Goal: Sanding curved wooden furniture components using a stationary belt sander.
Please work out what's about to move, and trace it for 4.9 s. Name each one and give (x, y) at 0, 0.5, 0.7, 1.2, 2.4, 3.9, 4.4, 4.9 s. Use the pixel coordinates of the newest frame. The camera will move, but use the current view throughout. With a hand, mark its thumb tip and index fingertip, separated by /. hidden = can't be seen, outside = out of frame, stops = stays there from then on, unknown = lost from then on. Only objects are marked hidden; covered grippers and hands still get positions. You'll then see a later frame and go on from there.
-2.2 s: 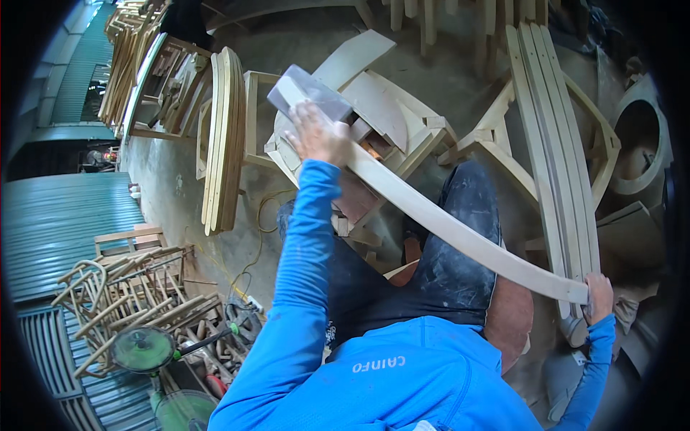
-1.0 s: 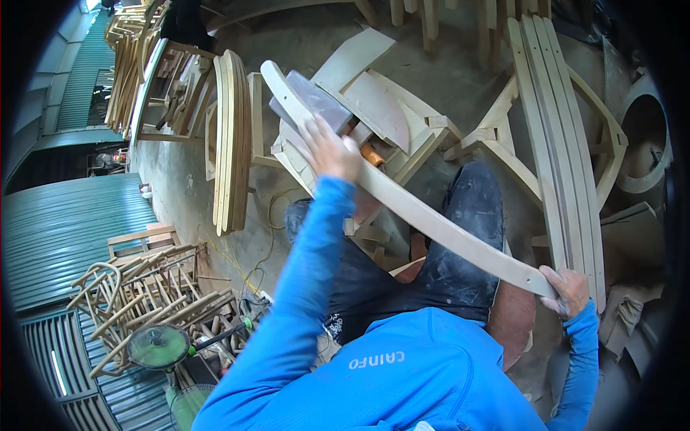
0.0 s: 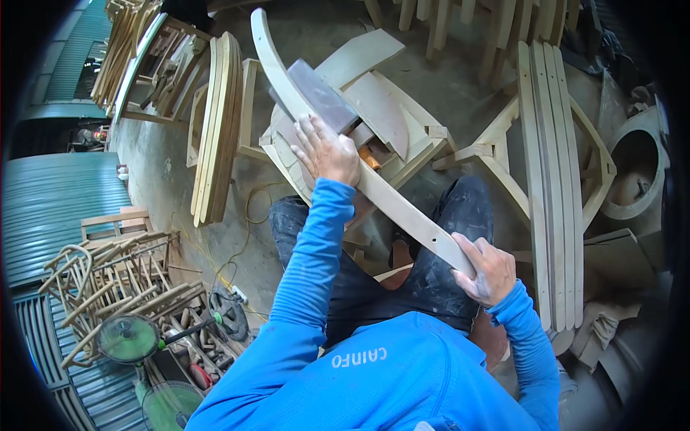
curved light wooden slat: (361, 175) (327, 129) (309, 100) (281, 55) (347, 135) (399, 164) (423, 161) (427, 189)
left hand: (341, 132)/(307, 112) (297, 64)/(276, 48) (284, 44)/(268, 32) (268, 27)/(247, 31) (373, 142)/(320, 127) (397, 155)/(388, 126) (444, 188)/(427, 147) (361, 96)/(309, 71)
right hand: (457, 271)/(458, 232) (369, 196)/(369, 161) (342, 164)/(343, 132) (309, 101)/(310, 74) (435, 244)/(435, 207) (504, 299)/(463, 313) (475, 317)/(474, 281) (493, 305)/(506, 286)

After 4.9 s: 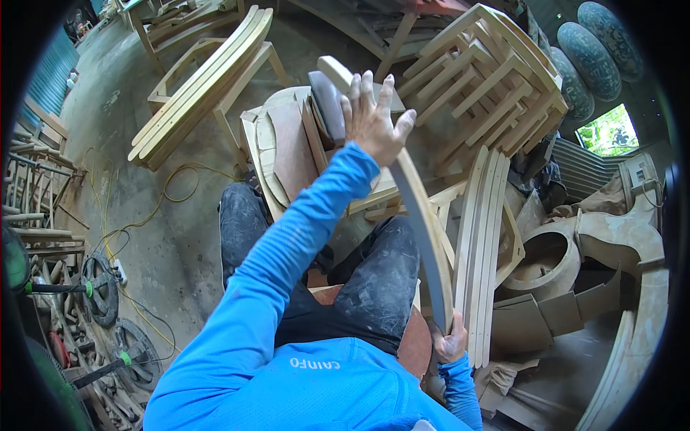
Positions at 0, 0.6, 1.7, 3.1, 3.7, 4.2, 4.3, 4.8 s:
curved light wooden slat: (418, 205) (392, 177) (359, 105) (495, 148) (394, 144) (358, 110) (374, 125) (417, 192)
left hand: (409, 119)/(383, 80) (371, 104)/(355, 79) (309, 47)/(308, 44) (414, 75)/(399, 76) (367, 84)/(353, 72) (330, 56)/(324, 48) (343, 64)/(336, 55) (396, 131)/(382, 108)
right hand: (431, 324)/(445, 307) (413, 304)/(427, 288) (378, 189)/(389, 168) (559, 347)/(574, 314) (428, 284)/(445, 265) (395, 214)/(409, 198) (403, 235)/(417, 219) (430, 342)/(449, 332)

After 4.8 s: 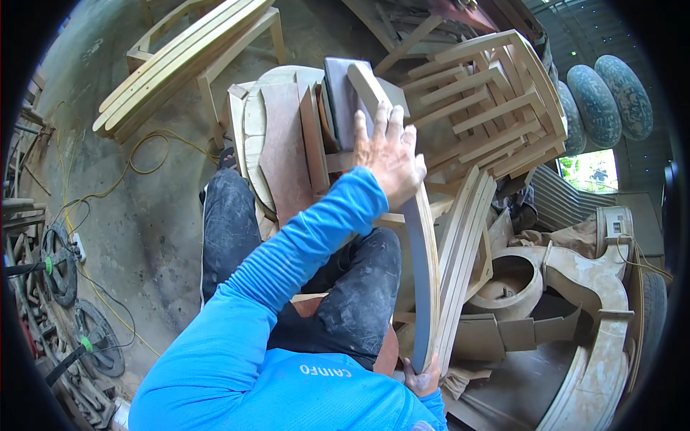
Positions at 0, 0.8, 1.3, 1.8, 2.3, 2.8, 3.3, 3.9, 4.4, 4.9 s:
curved light wooden slat: (420, 221) (368, 132) (394, 188) (364, 116) (359, 98) (401, 212) (372, 150) (365, 100) (350, 59) (352, 30)
left hand: (417, 156)/(406, 124) (325, 43)/(327, 40) (392, 125)/(370, 79) (356, 49)/(341, 25) (341, 30)/(333, 14) (402, 157)/(386, 106) (368, 87)/(352, 53) (339, 39)/(342, 31) (329, 19)/(331, 19) (353, 24)/(356, 21)
right hand: (405, 360)/(423, 351) (396, 268)/(417, 240) (389, 317)/(410, 296) (371, 241)/(395, 206) (370, 200)/(391, 161) (390, 364)/(415, 343) (372, 293)/(399, 265) (363, 206)/(380, 178) (357, 124)/(369, 93) (351, 57)/(364, 40)

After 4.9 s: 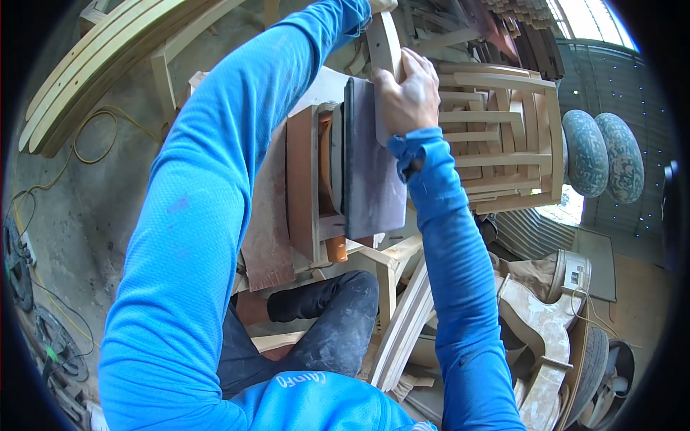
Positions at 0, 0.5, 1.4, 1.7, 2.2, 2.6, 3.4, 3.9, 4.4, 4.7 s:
curved light wooden slat: (382, 27) (383, 31) (373, 179) (373, 226) (382, 147) (377, 88) (383, 167) (382, 280) (416, 307) (426, 306)
left hand: (380, 16)/(383, 13) (393, 25)/outside (388, 147)/(393, 74) (392, 185)/(396, 117) (398, 70)/(381, 18) (364, 18)/(364, 13) (395, 115)/(389, 61) (423, 228)/(423, 160) (445, 227)/(432, 165) (452, 233)/(443, 168)
right hand: (380, 75)/(401, 53) (378, 82)/(402, 63) (341, 292)/(371, 269) (340, 333)/(361, 317) (356, 265)/(387, 236) (375, 169)/(406, 138) (358, 296)/(382, 268) (347, 389)/(356, 379) (371, 414)/(380, 406) (374, 420)/(387, 413)

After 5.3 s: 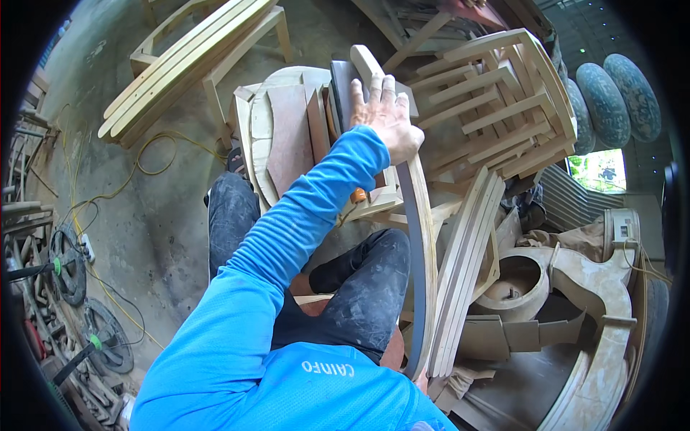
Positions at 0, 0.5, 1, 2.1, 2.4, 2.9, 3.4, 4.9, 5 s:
curved light wooden slat: (417, 207) (388, 140) (406, 206) (398, 190) (382, 171) (366, 120) (319, 72) (356, 60) (358, 59)
left hand: (408, 125)/(393, 87) (359, 44)/(348, 31) (395, 112)/(380, 79) (398, 139)/(382, 92) (379, 106)/(363, 66) (344, 37)/(333, 19) outside (354, 16)/(330, 3) (356, 16)/(331, 4)
right hand: (399, 373)/(412, 365) (394, 317)/(410, 303) (396, 363)/(408, 357) (393, 315)/(404, 306) (385, 295)/(396, 285) (378, 239)/(395, 215) (345, 180)/(366, 153) (363, 120)/(378, 98) (363, 115)/(379, 95)

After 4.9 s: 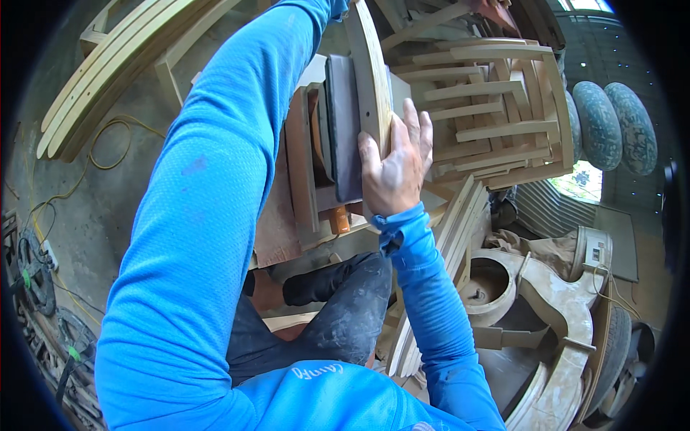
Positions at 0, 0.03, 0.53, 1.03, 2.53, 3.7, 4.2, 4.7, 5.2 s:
curved light wooden slat: (367, 54) (369, 52) (386, 25) (407, 6) (591, 219) (582, 227) (504, 315) (492, 341) (521, 306)
left hand: outside outside (394, 4)/outside outside (545, 200)/(567, 163) (528, 204)/(538, 176) (482, 248)/(492, 250) (448, 255)/(470, 256) (450, 198)/(465, 182)
right hand: (366, 142)/(389, 115) (367, 135)/(391, 110) (374, 56)/(392, 45) (384, 25)/(405, 21) unknown

